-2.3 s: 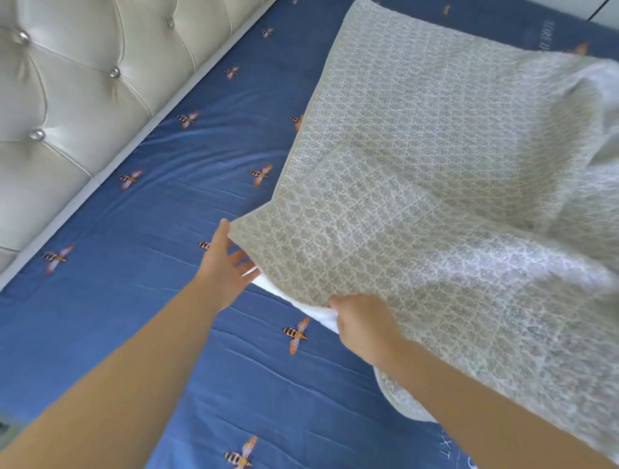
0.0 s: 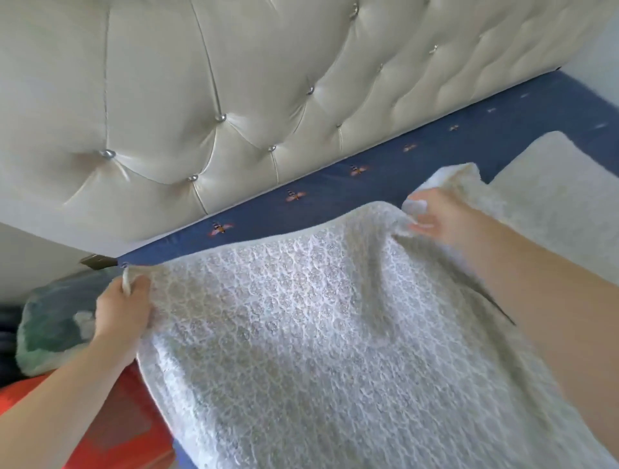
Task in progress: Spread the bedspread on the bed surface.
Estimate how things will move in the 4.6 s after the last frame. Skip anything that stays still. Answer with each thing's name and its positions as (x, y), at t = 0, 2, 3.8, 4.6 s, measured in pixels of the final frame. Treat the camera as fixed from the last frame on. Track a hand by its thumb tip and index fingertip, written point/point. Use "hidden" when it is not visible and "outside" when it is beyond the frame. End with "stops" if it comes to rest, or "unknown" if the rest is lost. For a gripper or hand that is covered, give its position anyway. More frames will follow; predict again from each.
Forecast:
grey patterned quilted bedspread: (358, 338) (252, 277) (262, 294) (262, 299)
left hand: (140, 280)/(147, 290) (105, 265)/(119, 276) (108, 260)/(110, 270) (109, 261)/(112, 268)
right hand: (413, 194)/(418, 195) (325, 161)/(335, 165) (279, 199)/(296, 181) (241, 215)/(261, 194)

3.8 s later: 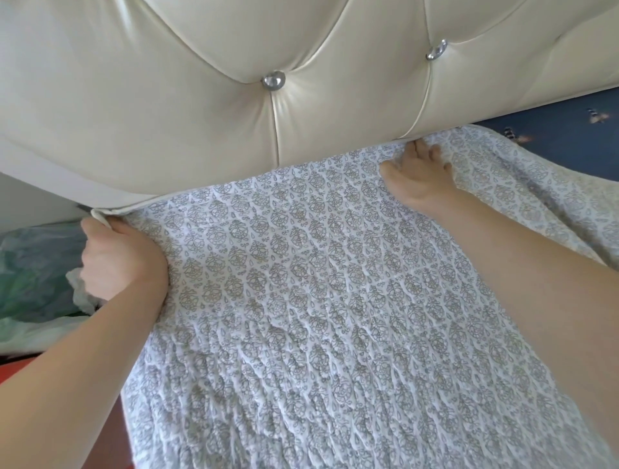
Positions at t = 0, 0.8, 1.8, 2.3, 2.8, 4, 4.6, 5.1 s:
grey patterned quilted bedspread: (339, 319) (339, 329) (317, 348) (300, 353) (312, 297) (297, 294) (348, 378) outside
left hand: (100, 219)/(106, 233) (103, 221)/(109, 231) (101, 225)/(121, 240) (106, 223)/(114, 246) (112, 225)/(92, 259) (107, 220)/(108, 249) (134, 312)/(138, 345) outside
right hand: (388, 165)/(415, 141) (324, 182)/(358, 152) (246, 214)/(282, 171) (215, 224)/(248, 177) (159, 262)/(190, 195) (97, 309)/(96, 229) outside/(169, 405) outside

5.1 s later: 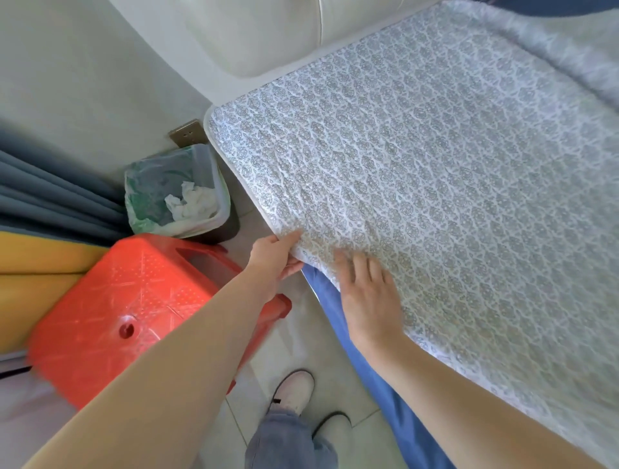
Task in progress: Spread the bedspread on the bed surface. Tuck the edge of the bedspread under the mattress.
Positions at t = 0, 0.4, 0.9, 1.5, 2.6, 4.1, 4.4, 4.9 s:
grey patterned quilted bedspread: (445, 193) (455, 203) (475, 241) (502, 266) (598, 349) outside outside outside
left hand: (299, 235)/(298, 241) (285, 240)/(283, 252) (338, 331)/(337, 340) (333, 326)/(329, 325) (400, 350)/(449, 313) outside outside outside
right hand: (361, 287)/(349, 255) (357, 296)/(391, 315) (381, 373)/(361, 388) (505, 453)/(488, 423) outside outside outside outside

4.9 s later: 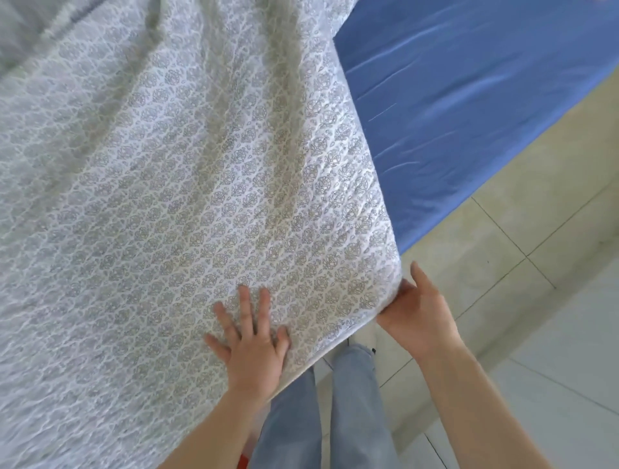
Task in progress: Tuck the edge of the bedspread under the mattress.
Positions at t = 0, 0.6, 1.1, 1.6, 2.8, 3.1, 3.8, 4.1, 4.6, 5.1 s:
grey patterned quilted bedspread: (193, 203) (155, 186) (115, 157) (67, 158) (180, 131) (186, 129) (308, 132) (331, 119) (364, 79) (381, 47)
left hand: (282, 323)/(261, 290) (265, 195)/(272, 206) (165, 180)/(164, 195) (138, 171)/(140, 212) (287, 168)/(279, 165) (289, 161)/(301, 172) (357, 225)/(346, 188) (369, 200)/(369, 165) (419, 152)/(418, 119) (455, 103)/(456, 70)
right hand: (398, 266)/(367, 266) (298, 255)/(296, 265) (293, 238)/(280, 239) (225, 105)/(213, 115) (351, 153)/(342, 164) (340, 127)/(339, 142) (485, 214)/(484, 213) (518, 174)/(515, 165) (572, 142)/(552, 153) (541, 105)/(547, 121)

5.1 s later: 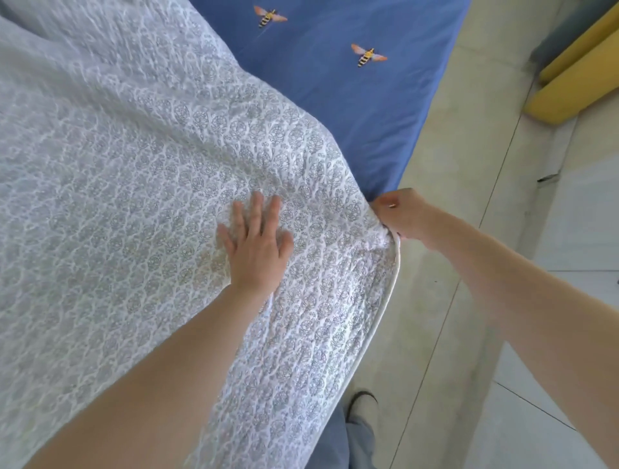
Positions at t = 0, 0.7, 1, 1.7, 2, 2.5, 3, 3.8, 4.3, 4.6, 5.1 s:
grey patterned quilted bedspread: (169, 232) (218, 193) (238, 176) (267, 128) (289, 111) (302, 89) (286, 87) (289, 52) (311, 20) (313, 1) outside
left hand: (286, 229)/(272, 195) (288, 231)/(272, 199) (287, 232)/(273, 200) (361, 140)/(341, 110) (379, 132)/(359, 104) (370, 132)/(354, 104) (373, 114)/(357, 86) (377, 108)/(361, 77) (387, 82)/(373, 55) (386, 70)/(370, 47) (401, 41)/(374, 22)
right hand: (365, 203)/(376, 220) (380, 179)/(385, 189) (432, 179)/(429, 179) (456, 99)/(431, 120) (455, 88)/(454, 86) (480, 23)/(481, 27) (442, 37)/(426, 51) outside outside outside outside

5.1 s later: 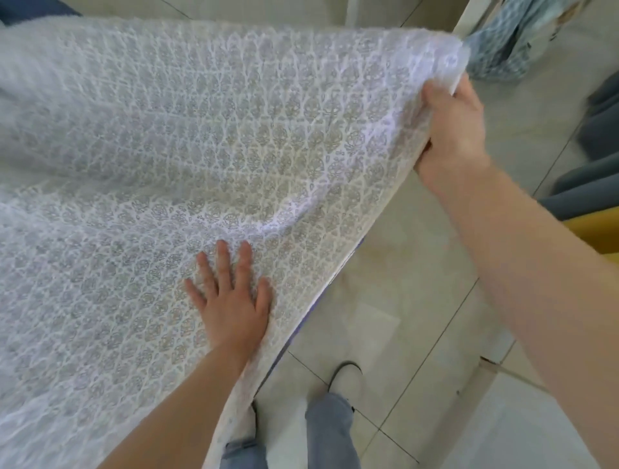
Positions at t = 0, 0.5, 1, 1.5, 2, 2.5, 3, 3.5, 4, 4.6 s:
grey patterned quilted bedspread: (184, 203) (137, 232) (93, 232) (88, 242) (107, 251) (122, 267) (153, 275) (165, 279) (164, 289) (130, 293)
left hand: (260, 279)/(239, 245) (260, 278)/(238, 245) (159, 253)/(127, 238) (165, 256)/(127, 240) (163, 254)/(133, 236) (271, 275)/(234, 256) (291, 313)/(280, 260) (315, 314)/(307, 290) (355, 324)/(357, 311) (248, 395)/(280, 396)
right hand: (421, 98)/(417, 78) (407, 220)/(403, 222) (210, 132)/(229, 117) (182, 112)/(192, 108) (257, 98)/(268, 75) (264, 154)/(273, 145) (345, 214)/(354, 227) (335, 203)/(344, 222) (375, 194)/(377, 201) (302, 179)/(319, 182)

